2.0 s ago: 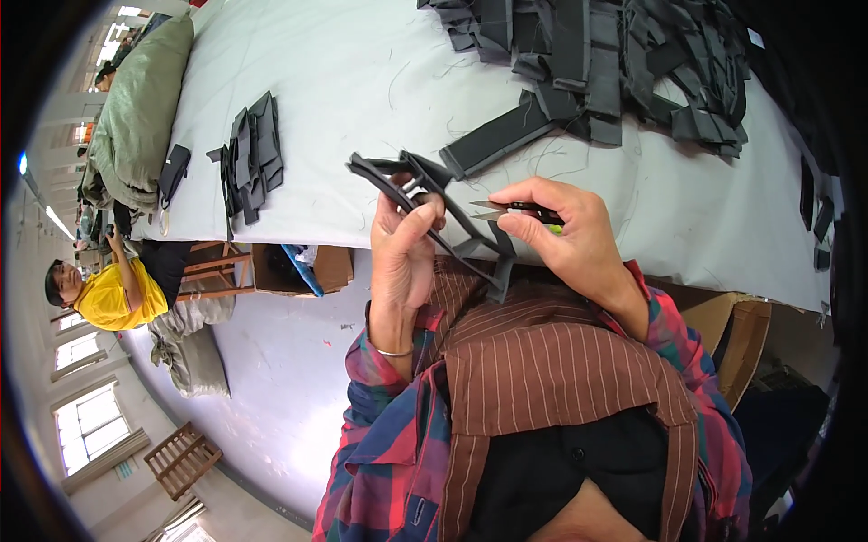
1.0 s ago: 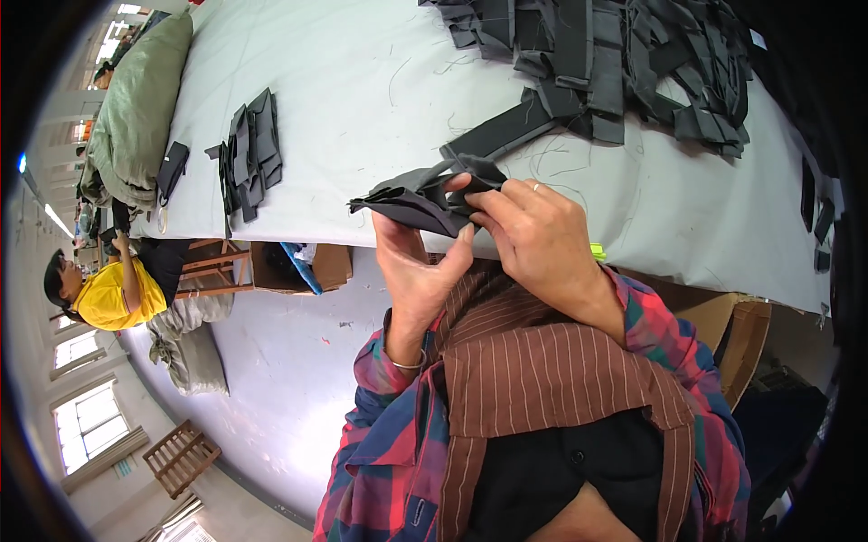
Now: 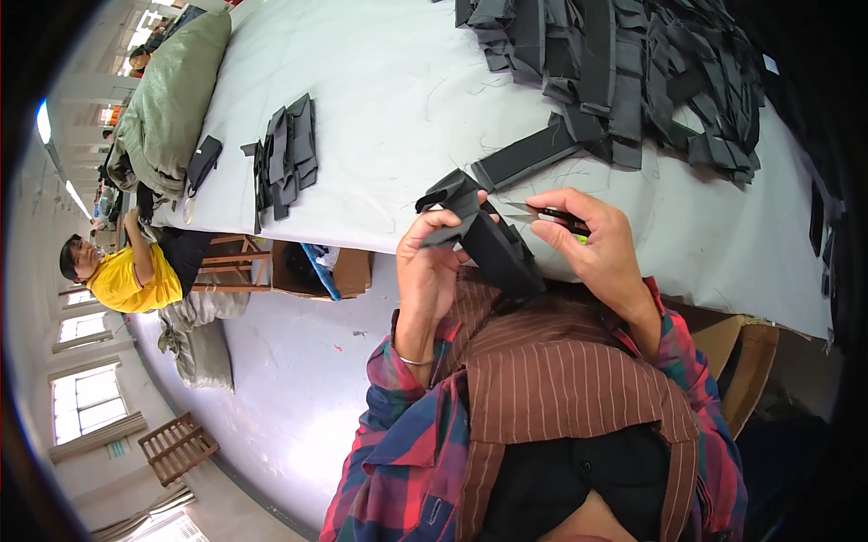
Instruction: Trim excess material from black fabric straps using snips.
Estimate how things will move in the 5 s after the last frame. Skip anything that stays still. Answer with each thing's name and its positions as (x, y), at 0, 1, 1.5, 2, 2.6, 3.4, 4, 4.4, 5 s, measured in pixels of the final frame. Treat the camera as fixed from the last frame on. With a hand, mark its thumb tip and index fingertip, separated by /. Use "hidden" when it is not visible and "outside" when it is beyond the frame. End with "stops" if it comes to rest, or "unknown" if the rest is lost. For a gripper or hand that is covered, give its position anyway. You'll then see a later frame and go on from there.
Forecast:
thread snips with neon green cord: (549, 215) (537, 222) (521, 232) (540, 202) (539, 200) (523, 205) (525, 204) (502, 216) (504, 217)
black fabric strap: (481, 237) (476, 239) (475, 238) (491, 238) (505, 241) (485, 250) stops
left hand: (436, 215)/(457, 221) (482, 247)/(466, 202) (484, 246)/(474, 200) (498, 252)/(484, 210) (503, 256)/(478, 232) (474, 230)/(481, 243) stops
right hand: (536, 227)/(536, 204) (528, 231)/(523, 216) (531, 238)/(525, 224) (511, 206)/(520, 198) (514, 206)/(519, 199) (527, 214)/(519, 187) (529, 212)/(519, 190) (522, 215)/(514, 203) (523, 220)/(524, 208)

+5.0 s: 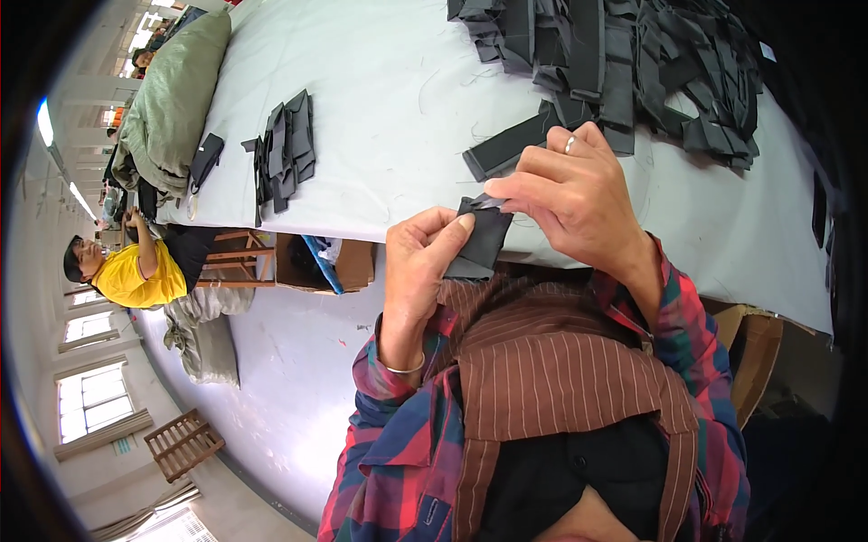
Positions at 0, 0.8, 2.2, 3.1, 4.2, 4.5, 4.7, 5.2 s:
thread snips with neon green cord: (490, 202) (514, 202) (535, 206) (547, 184) (536, 182) (544, 175) (527, 183) (517, 191)
black fabric strap: (480, 240) (468, 228) (462, 184) (488, 186) (490, 178) (492, 176) (497, 180) (504, 188)
left hand: (468, 218)/(472, 235) (454, 204)/(462, 217) (470, 216)/(443, 212) (494, 223)/(472, 211) (484, 208)/(475, 187) (488, 210)/(479, 191) (497, 214)/(490, 195) (496, 219)/(488, 202)
right hand: (509, 205)/(510, 193) (532, 209)/(524, 190) (524, 218)/(528, 201) (525, 185)/(517, 163) (529, 190)/(535, 174) (534, 181)/(541, 168) (521, 190)/(527, 175) (516, 198)/(524, 186)

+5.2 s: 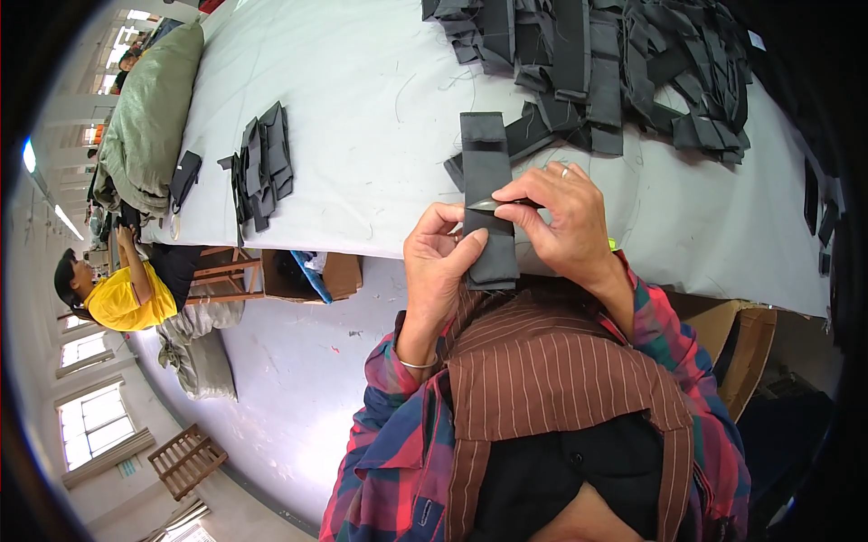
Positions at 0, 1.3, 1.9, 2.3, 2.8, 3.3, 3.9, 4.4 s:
thread snips with neon green cord: (502, 205) (573, 129) (546, 162) (533, 205) (545, 171) (526, 202) (537, 186) (585, 166)
black fabric strap: (488, 201) (528, 203) (503, 221) (478, 246) (491, 242) (486, 244) (485, 244) (459, 241)
left hand: (482, 233)/(473, 216) (517, 282)/(513, 264) (490, 229)/(467, 198) (492, 228)/(457, 200) (510, 237)/(479, 201) (506, 232)/(477, 204) (505, 236)/(479, 206) (430, 208)/(422, 177)
right hand: (501, 211)/(510, 199) (535, 137)/(536, 134) (516, 174)/(514, 173) (525, 206)/(510, 190) (523, 179)/(512, 175) (540, 206)/(525, 187) (549, 209)/(519, 201) (552, 164)/(551, 119)

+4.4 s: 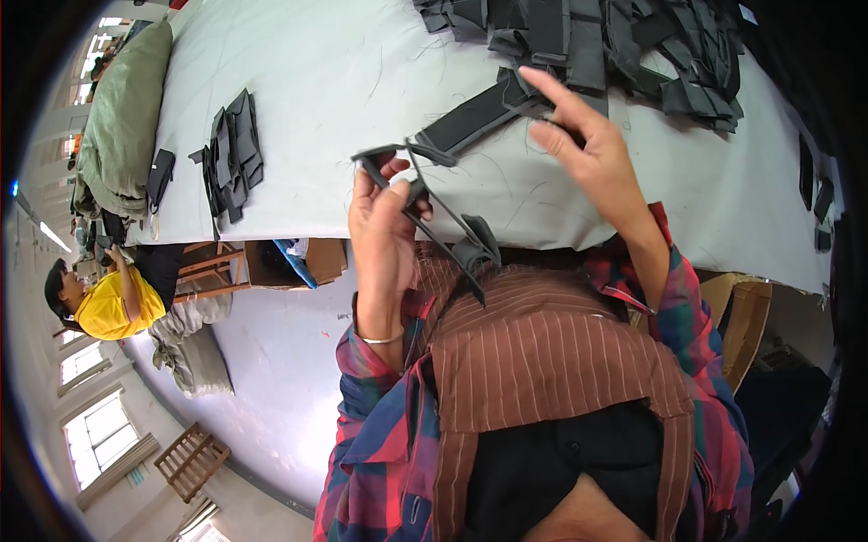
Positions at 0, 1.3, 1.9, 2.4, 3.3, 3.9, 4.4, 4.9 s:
thread snips with neon green cord: (567, 130) (536, 182) (536, 200) (529, 203) (550, 178) (565, 161) (547, 130) (547, 130)
black fabric strap: (434, 217) (468, 186) (484, 185) (482, 187) (478, 185) (358, 193) (409, 158) (485, 154)
left hand: (400, 184)/(391, 151) (475, 167)/(440, 142) (491, 167)/(453, 147) (491, 170)/(453, 149) (489, 171)/(450, 150) (338, 172)/(347, 160) (415, 129)/(370, 109) (268, 147)/(223, 148)
right hand: (530, 130)/(526, 81) (533, 191)/(533, 173) (545, 205)/(548, 195) (544, 209)/(547, 199) (528, 205)/(522, 203) (559, 167)/(546, 146) (463, 224)/(448, 150) (484, 187)/(477, 145)

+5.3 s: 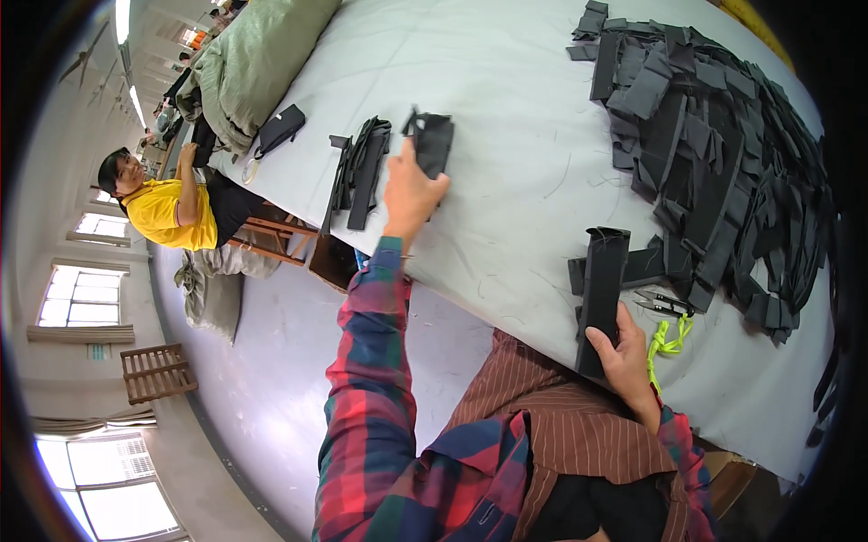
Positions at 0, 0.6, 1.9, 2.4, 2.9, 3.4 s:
black fabric strap: (601, 301) (602, 301) (599, 305) (602, 303) (597, 301) (563, 331)
small bunch of black fabric straps: (400, 160) (332, 177) (352, 159) (332, 155) (381, 170) (558, 287)
left hand: (441, 179)/(407, 142) (325, 189)/(311, 177) (354, 152)/(347, 156) (345, 160)/(339, 159) (398, 184)/(371, 169) (565, 357)/(549, 303)
right hand: (591, 329)/(597, 309) (591, 333)/(620, 279) (588, 342)/(608, 291) (590, 342)/(615, 290) (587, 335)/(618, 280) (545, 415)/(586, 305)

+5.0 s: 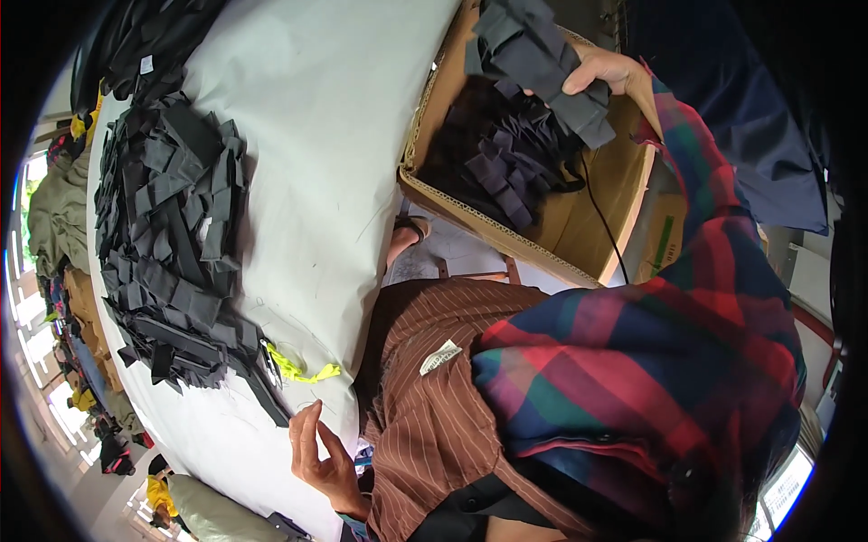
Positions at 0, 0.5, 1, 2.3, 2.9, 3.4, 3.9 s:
thread snips with neon green cord: (269, 362) (269, 362) (269, 362) (250, 352) (261, 414) (239, 385) (256, 427)
black fabric strap: (263, 390) (263, 390) (263, 390) (284, 428) (305, 448) (306, 502) (276, 434)
black fabric strap: hidden hidden hidden (258, 459) (276, 477) stops
left hand: (319, 427)/(316, 406) (331, 427)/(326, 405) (303, 430)/(289, 418) (317, 445)/(299, 453) (337, 460)/(320, 463) (331, 483)/(315, 484) (306, 438)/(293, 433)
right hand: (567, 95)/(524, 71) (514, 204)/(512, 196) (510, 106)/(510, 101) (266, 355)/(252, 363) (266, 410)/(253, 412) (244, 392)/(236, 386) (266, 438)/(252, 427)

